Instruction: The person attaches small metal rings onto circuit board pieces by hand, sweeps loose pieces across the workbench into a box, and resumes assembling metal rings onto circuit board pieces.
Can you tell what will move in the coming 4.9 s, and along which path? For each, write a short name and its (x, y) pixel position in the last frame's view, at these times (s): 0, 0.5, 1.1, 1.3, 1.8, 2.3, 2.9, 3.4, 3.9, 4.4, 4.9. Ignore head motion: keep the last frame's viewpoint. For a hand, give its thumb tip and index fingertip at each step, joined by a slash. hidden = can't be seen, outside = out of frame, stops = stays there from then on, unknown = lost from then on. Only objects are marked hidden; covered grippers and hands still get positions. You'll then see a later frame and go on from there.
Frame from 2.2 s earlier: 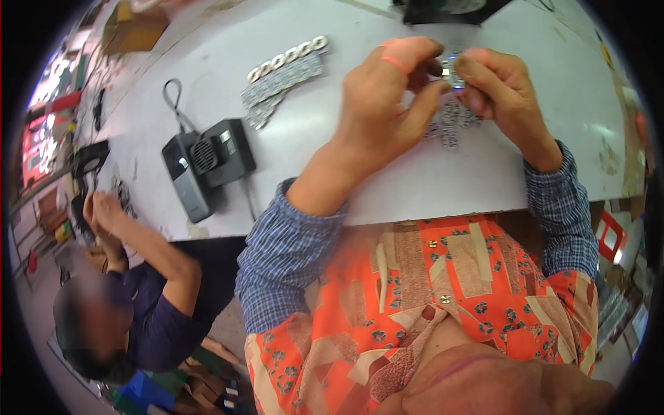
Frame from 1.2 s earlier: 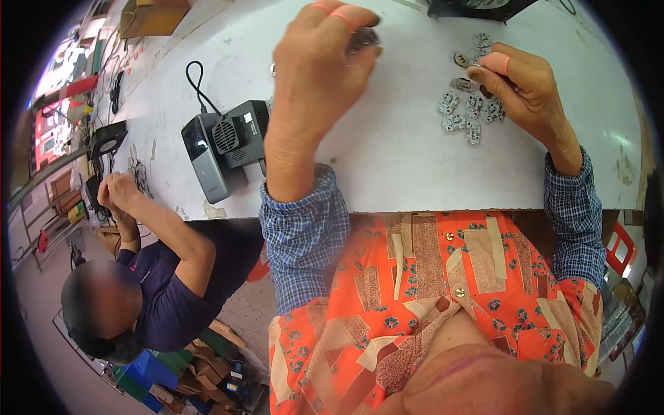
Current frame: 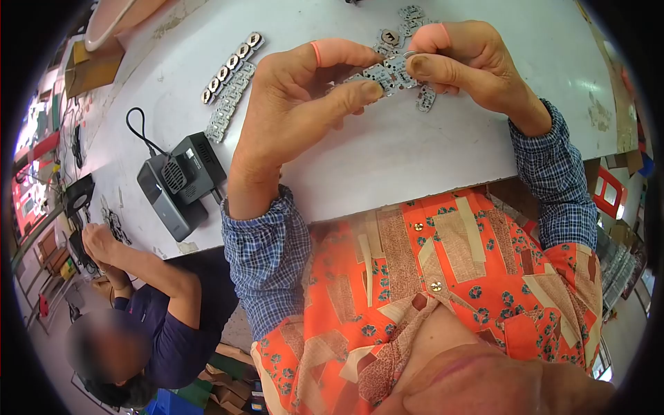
strip of circuit board pieces: (368, 79) (365, 110) (368, 57) (361, 63) (359, 52) (369, 38) (362, 75) (359, 56) (358, 50) (362, 61) hidden
small circuit board piece with metal ring: (407, 68) (410, 76) (413, 44) (408, 47) (408, 45) (404, 49) (413, 70) (412, 39) (403, 38) (406, 38) hidden
left hand: (382, 92)/(377, 64) (390, 81)/(393, 81) (383, 63)/(379, 48) (379, 59)/(379, 45) (375, 54)/(373, 43) (371, 48)/(375, 23) (397, 73)/(389, 64) (376, 55)/(373, 36) (373, 46)/(377, 32) (381, 61)/(380, 46) (364, 51)/(357, 46)
right hand: (416, 70)/(416, 76) (413, 61)/(427, 88) (417, 35)/(422, 58) (410, 43)/(417, 60) (409, 42)/(417, 59) (410, 49)/(411, 51) (418, 70)/(415, 80) (417, 32)/(415, 55) (410, 32)/(407, 53) (411, 28)/(423, 52) (421, 42)/(429, 49)

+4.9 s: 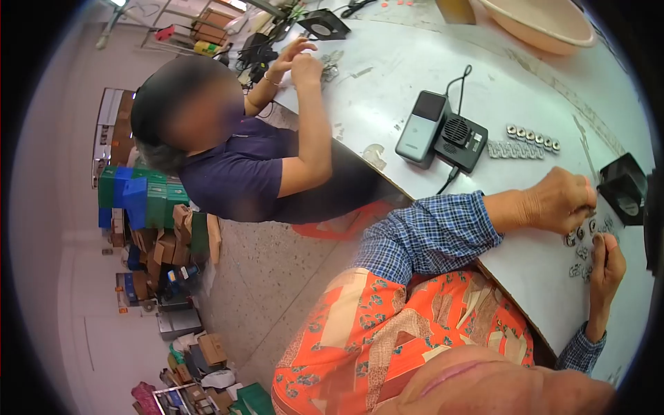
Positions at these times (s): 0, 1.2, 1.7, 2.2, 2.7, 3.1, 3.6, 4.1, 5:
strip of circuit board pieces: hidden (580, 186) (577, 196) (575, 185) (579, 193) (582, 199) (576, 197) (573, 197) (582, 202)
small circuit board piece with metal ring: hidden hidden hidden (589, 323) (610, 331) (625, 336) hidden hidden hidden
left hand: (584, 213)/(586, 208) (581, 193)/(585, 188) (581, 203)/(586, 195) (579, 200)/(583, 192) (579, 207)/(586, 193) (583, 203)/(588, 197) (580, 202)/(586, 196) (577, 204)/(584, 199) (582, 207)/(592, 202)
right hand: (600, 237)/(598, 244) (595, 230)/(598, 244) (591, 239)/(593, 250) (579, 326)/(604, 335) (574, 334)/(617, 340) unknown

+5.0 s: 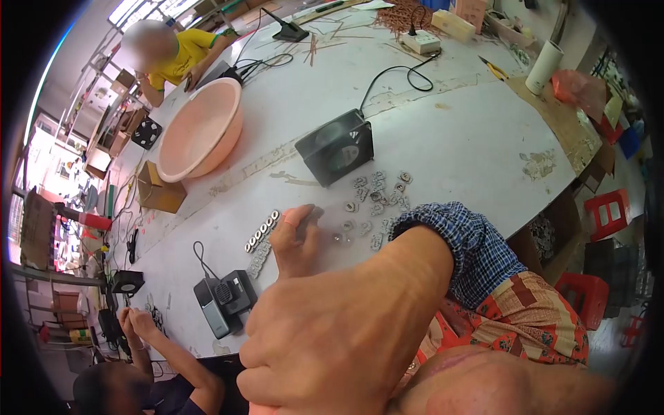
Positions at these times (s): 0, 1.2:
right hand: (300, 414)/(308, 374) (270, 379)/(269, 357)

